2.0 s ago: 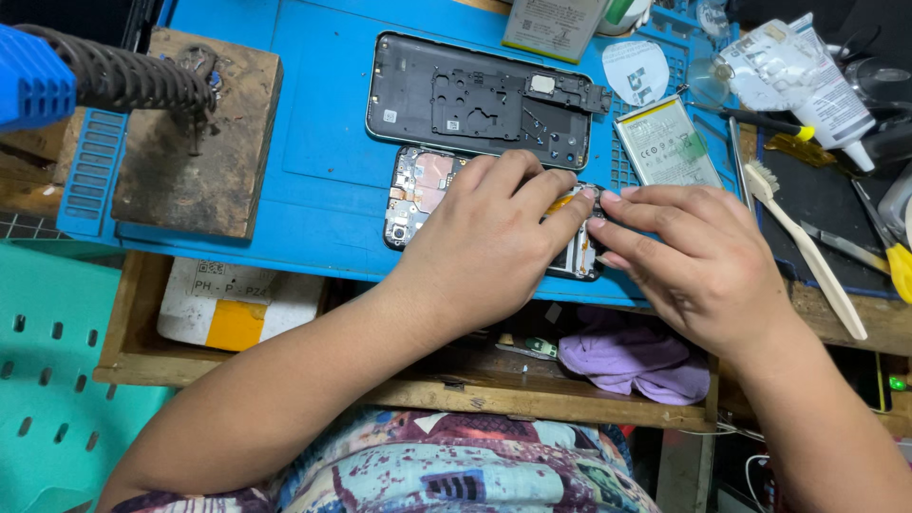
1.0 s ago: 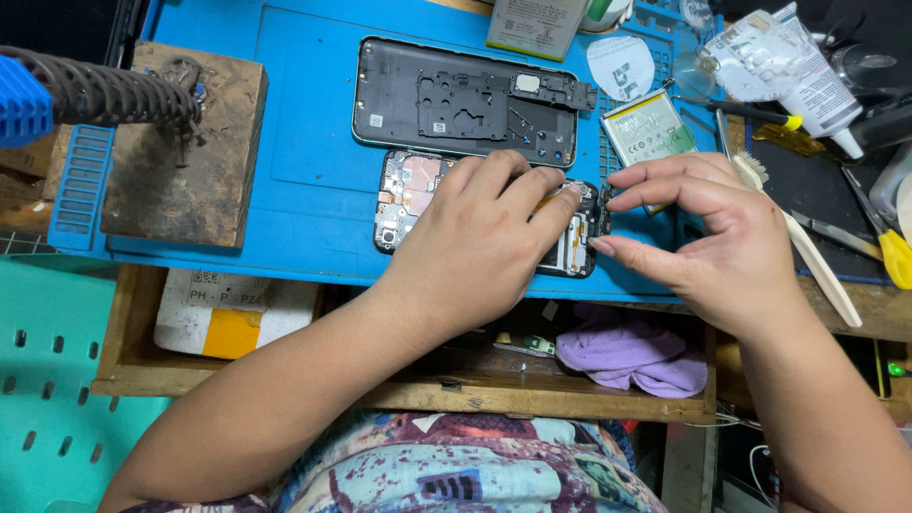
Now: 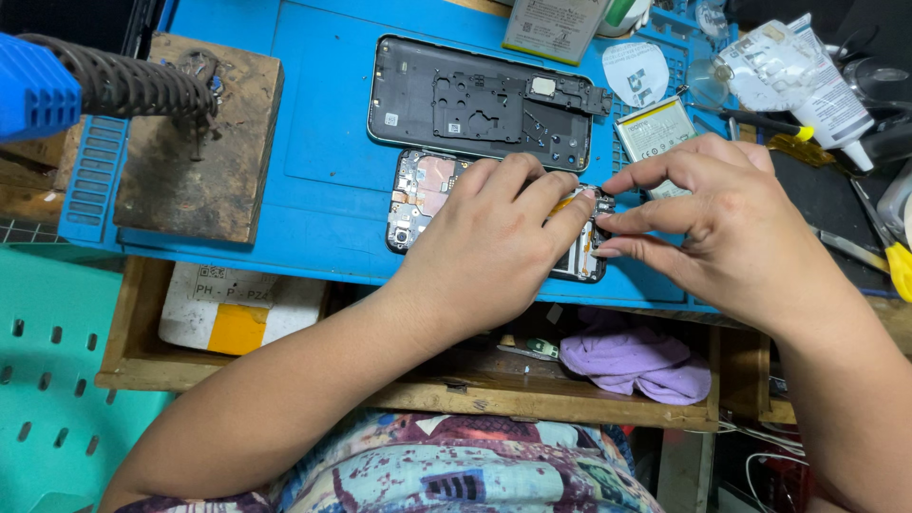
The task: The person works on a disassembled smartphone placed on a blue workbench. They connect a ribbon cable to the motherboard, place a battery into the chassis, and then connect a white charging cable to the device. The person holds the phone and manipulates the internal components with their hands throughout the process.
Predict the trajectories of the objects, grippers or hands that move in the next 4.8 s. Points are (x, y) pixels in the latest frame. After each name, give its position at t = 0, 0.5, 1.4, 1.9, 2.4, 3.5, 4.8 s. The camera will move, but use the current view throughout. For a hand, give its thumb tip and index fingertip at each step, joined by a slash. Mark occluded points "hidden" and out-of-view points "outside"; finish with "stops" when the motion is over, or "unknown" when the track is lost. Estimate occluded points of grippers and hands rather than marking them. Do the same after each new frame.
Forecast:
right hand: (621, 257)/(616, 231) (626, 254)/(618, 233) (628, 249)/(612, 222) (627, 254)/(613, 228) (611, 255)/(615, 154) (610, 246)/(616, 167) (619, 257)/(611, 227)

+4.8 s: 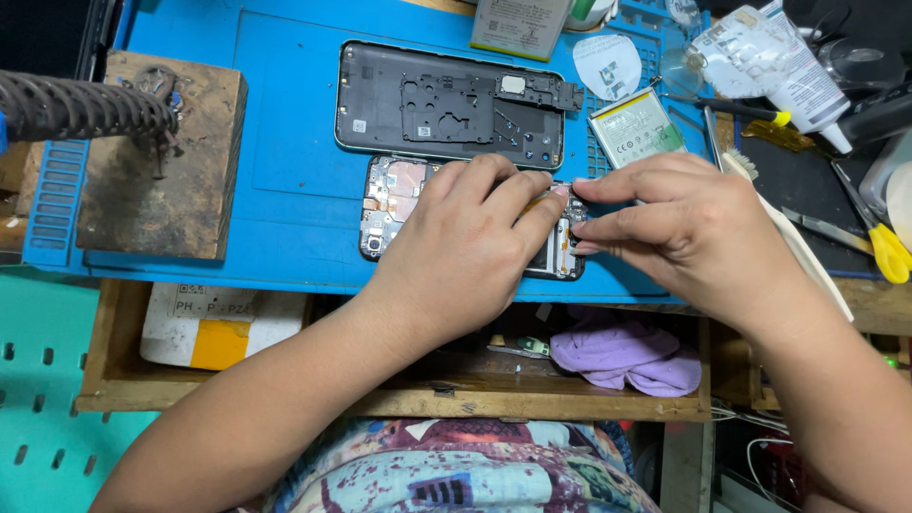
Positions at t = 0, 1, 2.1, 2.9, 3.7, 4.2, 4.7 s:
right hand: (596, 255)/(585, 225) (621, 240)/(588, 214) (628, 239)/(592, 203) (607, 232)/(578, 202) (615, 225)/(584, 206) (612, 215)/(574, 206) (612, 219)/(581, 210)

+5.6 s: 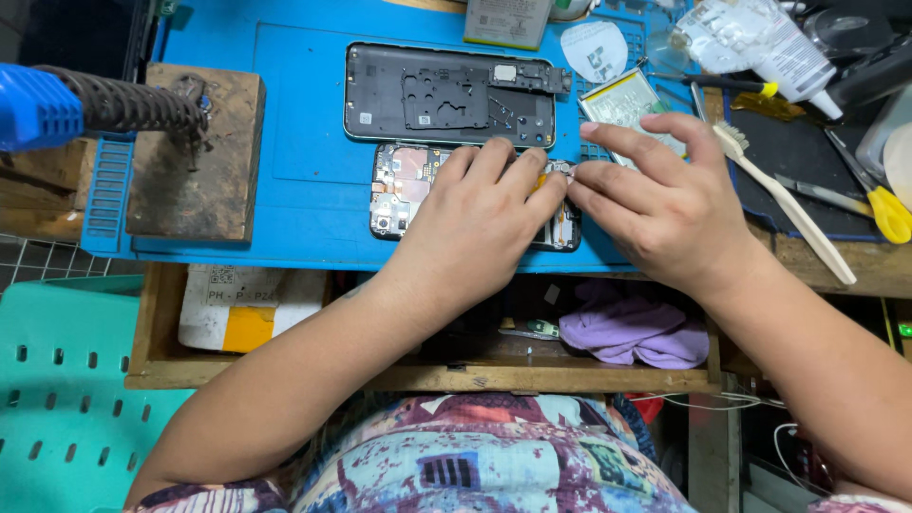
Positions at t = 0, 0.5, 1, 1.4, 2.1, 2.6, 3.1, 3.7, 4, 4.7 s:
black plastic speaker cover: (530, 77) (530, 77) (530, 77) (530, 77) (530, 77) (530, 77) (530, 77) (524, 85) (544, 68) (652, 232)
left hand: (528, 217)/(550, 175) (529, 218)/(558, 175) (527, 219)/(555, 176) (527, 218)/(553, 175) (524, 217)/(551, 175) (501, 204)/(539, 120) (558, 256)/(589, 174) (556, 250)/(591, 178) (556, 249)/(576, 188) (538, 246)/(575, 191)
right hand: (599, 196)/(579, 185) (601, 194)/(579, 182) (590, 181)/(592, 165) (582, 183)/(584, 165) (619, 220)/(587, 193) (617, 233)/(580, 208) (753, 160)/(739, 136) (553, 97)/(562, 52) (570, 91)/(575, 63) (675, 229)/(643, 208)

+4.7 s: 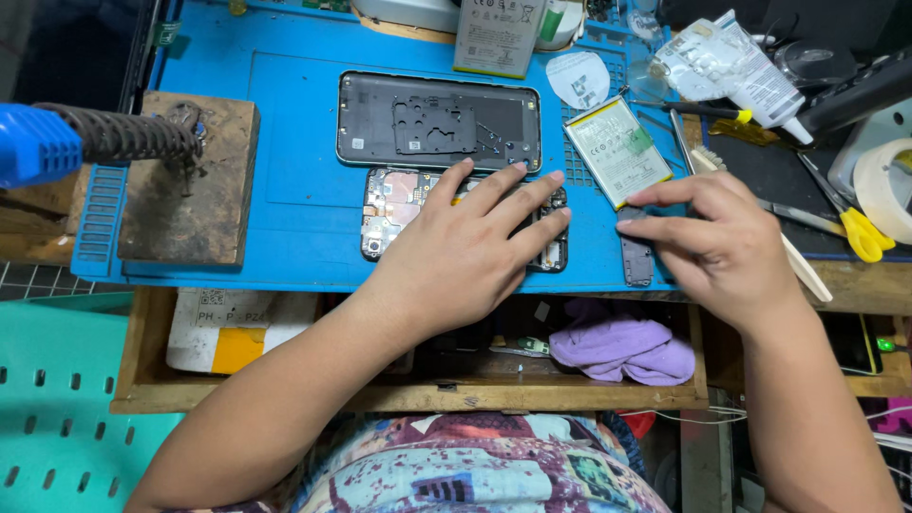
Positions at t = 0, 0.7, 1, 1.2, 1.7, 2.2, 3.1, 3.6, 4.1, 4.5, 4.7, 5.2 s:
black plastic speaker cover: (636, 249) (639, 247) (639, 247) (639, 247) (639, 247) (639, 247) (625, 247) (562, 226) (558, 226) (553, 227) (553, 225) (552, 211)
left hand: (525, 263)/(561, 209) (523, 254)/(535, 192) (522, 252)/(535, 191) (519, 257)/(535, 193) (519, 259)/(538, 194) (517, 262)/(532, 193) (515, 256)/(533, 192) (519, 258)/(531, 197) (523, 254)/(540, 191) (526, 249)/(551, 209) (529, 251)/(550, 209) (522, 250)/(543, 207)
right hand: (658, 246)/(627, 225) (653, 303)/(653, 235) (656, 289)/(648, 264) (656, 283)/(653, 262) (623, 210)/(629, 196) (664, 228)/(674, 205) (624, 302)/(639, 201) (567, 283)/(576, 182) (564, 285)/(571, 185) (567, 287)/(569, 223) (567, 291)/(562, 255) (557, 272)/(561, 264)

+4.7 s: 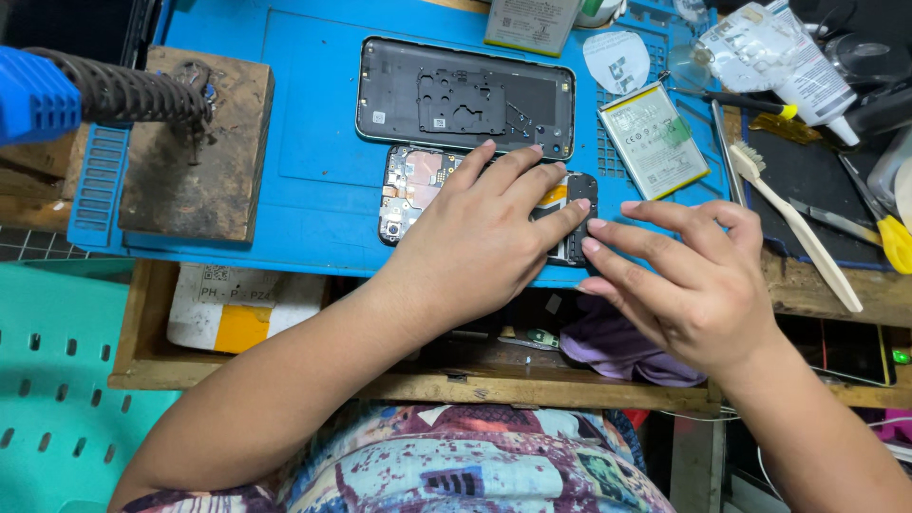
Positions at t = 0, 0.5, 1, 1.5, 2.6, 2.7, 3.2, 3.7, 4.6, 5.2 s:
black plastic speaker cover: (581, 218) (581, 203) (584, 215) (587, 224) (586, 222) (586, 222) (583, 219) (637, 197) (631, 165) (631, 165)
left hand: (554, 244)/(579, 201) (546, 242)/(572, 198) (551, 251)/(585, 212) (547, 242)/(594, 190) (538, 243)/(559, 195) stops
right hand: (591, 289)/(590, 251) (583, 268)/(587, 260) (590, 288)/(581, 260) (590, 278)/(613, 223) (620, 267)/(598, 252) (618, 270)/(598, 255) (609, 259)/(579, 241) (649, 246)/(635, 210) (605, 217)/(610, 202) (606, 205)/(614, 194)

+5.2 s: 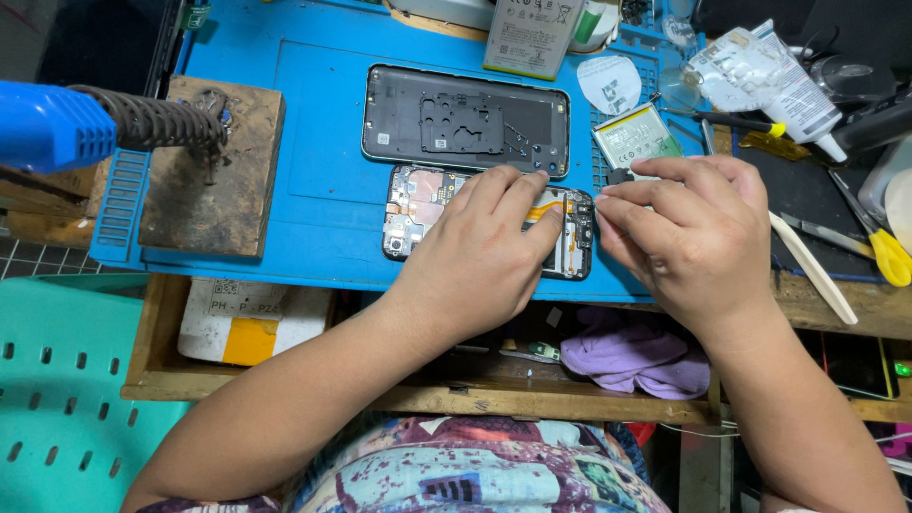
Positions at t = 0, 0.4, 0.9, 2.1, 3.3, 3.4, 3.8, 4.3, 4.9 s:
left hand: (534, 254)/(549, 210) (537, 251)/(551, 205) (539, 248)/(561, 204) (535, 238)/(567, 186) (530, 245)/(568, 201) (527, 247)/(564, 201) (534, 246)/(565, 200) (527, 237)/(571, 171) (530, 237)/(558, 189)
right hand: (598, 215)/(605, 205) (596, 215)/(603, 205) (593, 221)/(594, 205) (609, 235)/(583, 214) (613, 203)/(576, 187) (610, 201)/(576, 188) (612, 198)/(577, 191) (614, 201)/(583, 193) (614, 215)/(581, 205)

